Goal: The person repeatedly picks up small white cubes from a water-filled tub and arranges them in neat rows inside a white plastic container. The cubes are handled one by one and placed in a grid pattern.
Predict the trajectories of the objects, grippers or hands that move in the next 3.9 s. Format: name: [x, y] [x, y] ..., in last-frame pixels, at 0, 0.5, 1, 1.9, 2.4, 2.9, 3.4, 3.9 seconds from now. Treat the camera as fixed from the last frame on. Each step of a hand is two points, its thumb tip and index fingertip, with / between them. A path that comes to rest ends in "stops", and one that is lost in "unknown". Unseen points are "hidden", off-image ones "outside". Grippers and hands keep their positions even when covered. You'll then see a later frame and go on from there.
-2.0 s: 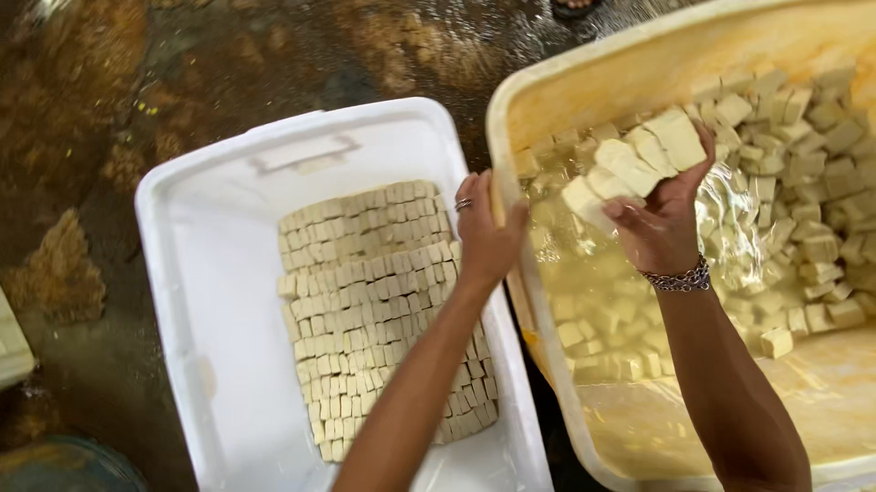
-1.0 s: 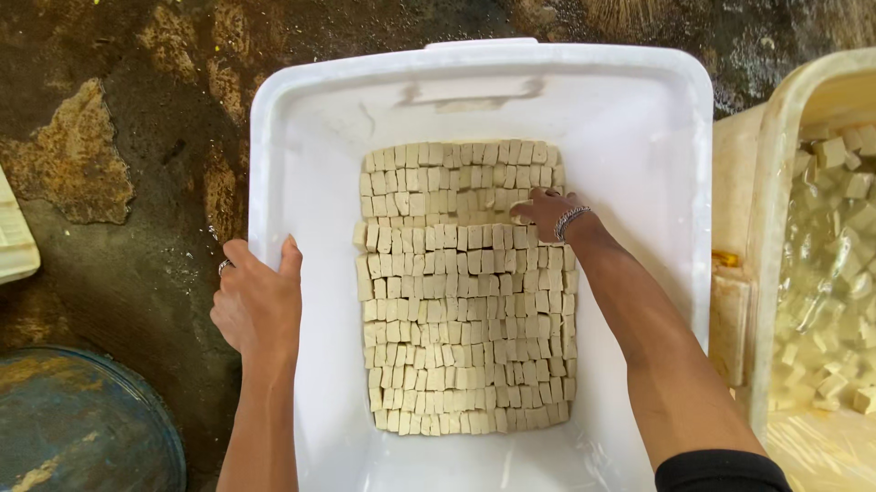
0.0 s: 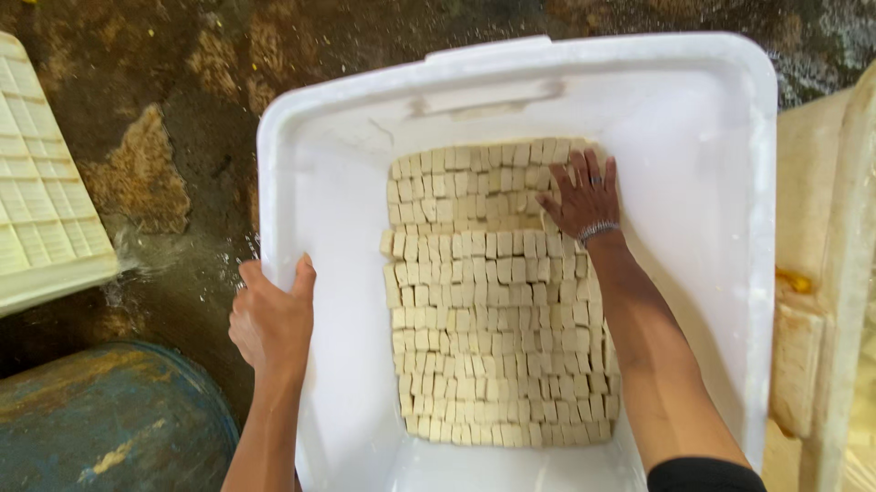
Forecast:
bunch of white tofu cubes: hidden hidden hidden hidden hidden hidden [668, 363] [698, 362]
left hand: [308, 263]/[265, 275] [387, 257]/[320, 224] [757, 274]/[697, 242] [750, 276]/[687, 252] [746, 263]/[690, 241] [752, 269]/[695, 247] [753, 269]/[694, 246] [761, 269]/[704, 246]
right hand: [538, 194]/[555, 161] [576, 348]/[622, 303] outside [795, 373]/[815, 362] [811, 359]/[829, 345] [766, 375]/[771, 343] [666, 373]/[681, 346] [703, 386]/[703, 351]

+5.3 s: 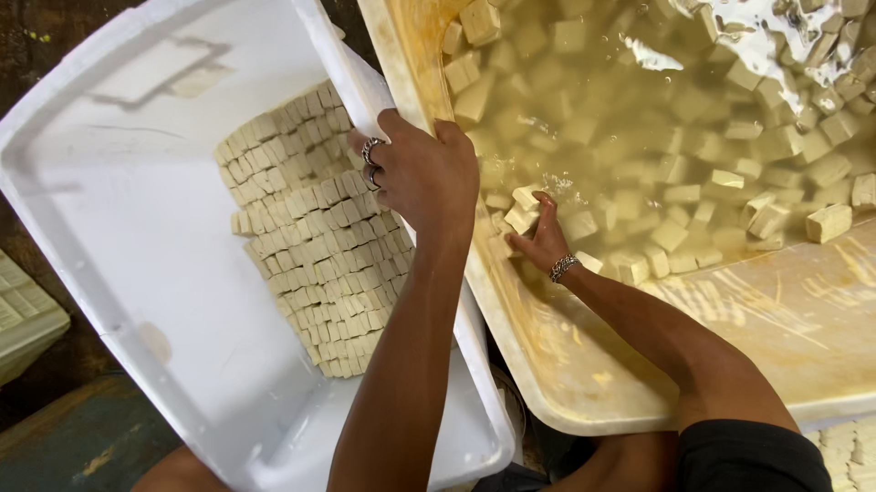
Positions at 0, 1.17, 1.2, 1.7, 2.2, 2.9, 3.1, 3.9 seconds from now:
bunch of white tofu cubes: [524, 210] [495, 329] [468, 347] [339, 445] [376, 435] [389, 343] [383, 265] [345, 144]
left hand: [440, 126]/[388, 122] [386, 322]/[442, 285] [373, 345]/[429, 307] [314, 426]/[343, 394] [337, 417]/[367, 391] [345, 346]/[381, 319] [338, 276]/[370, 262] [295, 207]/[293, 218]
right hand: [505, 237]/[532, 195] [470, 374]/[536, 307] [451, 391]/[501, 328] [350, 482]/[331, 478] [383, 447]/[374, 443] [393, 378]/[388, 330] [372, 295]/[386, 236] [365, 159]/[331, 158]

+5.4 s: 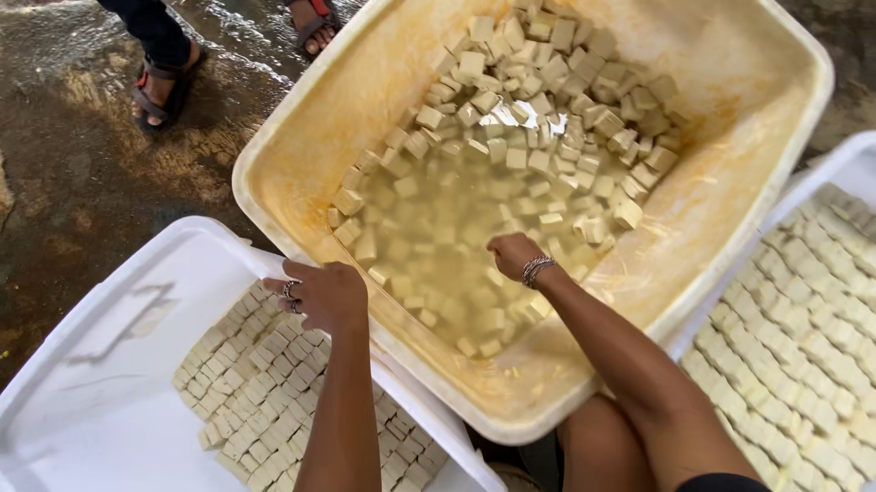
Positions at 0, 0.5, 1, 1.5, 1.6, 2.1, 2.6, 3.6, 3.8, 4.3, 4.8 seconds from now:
bunch of white tofu cubes: hidden hidden hidden [458, 228] [463, 232] [485, 237] [492, 263] [460, 315] [461, 320] [424, 255] [394, 244]
left hand: [333, 268]/[284, 267] [329, 270]/[296, 282] [327, 264]/[294, 276] [328, 258]/[297, 271] stops
right hand: [497, 251]/[487, 247] [483, 289]/[479, 279] [442, 246]/[437, 234] [468, 238]/[458, 223] [473, 242]/[464, 231] [485, 256]/[480, 233] [493, 273]/[489, 256] [479, 317]/[450, 318] [484, 320]/[450, 321] [426, 274]/[422, 238] [397, 261]/[381, 239]

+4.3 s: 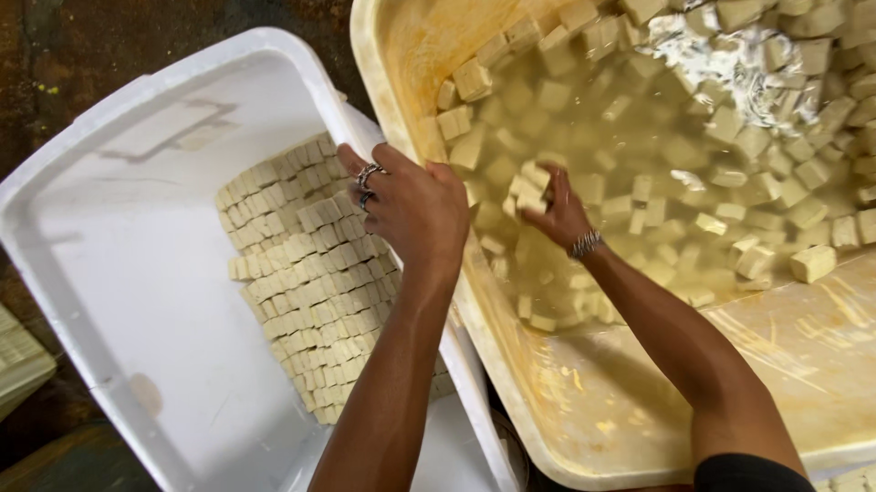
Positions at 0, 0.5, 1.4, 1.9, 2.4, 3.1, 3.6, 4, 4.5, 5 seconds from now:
bunch of white tofu cubes: [528, 190] [497, 156] [502, 244] [319, 455] outside [386, 424] [401, 358] [373, 269] [289, 204] [312, 208]
left hand: [432, 165]/[384, 157] [433, 172]/[386, 161] [414, 234]/[440, 211] [288, 456]/[313, 422] [293, 486]/[332, 459] [350, 427]/[400, 399] [368, 378]/[416, 395] [180, 297]/[125, 282] [155, 301]/[120, 292] [152, 297]/[119, 289]
right hand: [520, 213]/[536, 167] [490, 178]/[486, 145] [479, 292]/[541, 229] [347, 474]/[336, 459] outside [390, 456]/[394, 442] [392, 400]/[411, 331] [357, 294]/[380, 231] [307, 213]/[276, 199] [333, 235]/[306, 212]

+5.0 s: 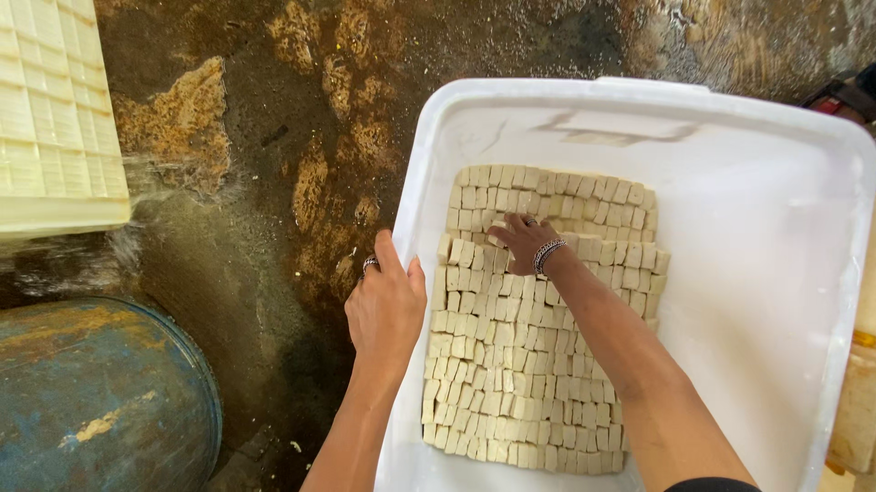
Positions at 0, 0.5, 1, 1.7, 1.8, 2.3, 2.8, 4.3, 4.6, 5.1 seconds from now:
bunch of white tofu cubes: [504, 232] [493, 227] [467, 229] hidden hidden hidden hidden hidden hidden hidden
bunch of white tofu cubes: hidden hidden hidden hidden hidden hidden hidden [840, 402] [860, 407] [835, 389]
left hand: [415, 263]/[381, 234] [417, 265]/[385, 238] [416, 267]/[384, 243] [402, 257]/[364, 229] [395, 255]/[355, 217] [766, 331]/[733, 257] [787, 353]/[768, 297] [791, 348]/[772, 313] [797, 349]/[771, 312] [808, 348]/[781, 313]
right hand: [511, 268]/[492, 231] [475, 229]/[486, 212] [451, 236]/[458, 228] [474, 326]/[471, 304] [537, 388]/[530, 358] outside [819, 478]/[820, 479] [808, 400]/[850, 395] [840, 405]/outside [804, 379]/[874, 404]

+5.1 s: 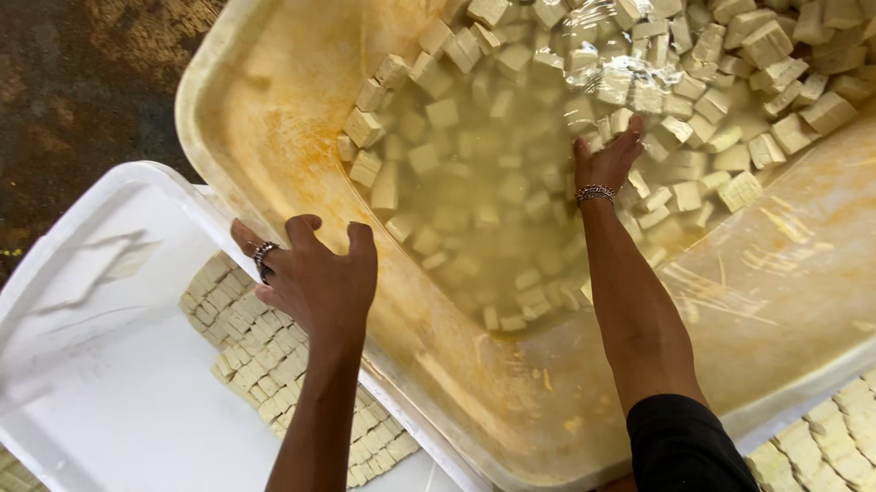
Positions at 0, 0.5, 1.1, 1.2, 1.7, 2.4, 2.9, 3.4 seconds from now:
bunch of white tofu cubes: [602, 131] [611, 123] [356, 411] [315, 456] [300, 482] outside outside [251, 490]
left hand: [351, 227]/[312, 223] [358, 222]/[318, 216] [301, 421]/[330, 367] [276, 461]/[292, 405] [265, 441]/[282, 394] [277, 448]/[306, 405] outside outside/[257, 450]
right hand: [579, 146]/[636, 113] [583, 141]/[635, 95] [364, 463]/[359, 425] outside/[321, 485] outside outside outside outside

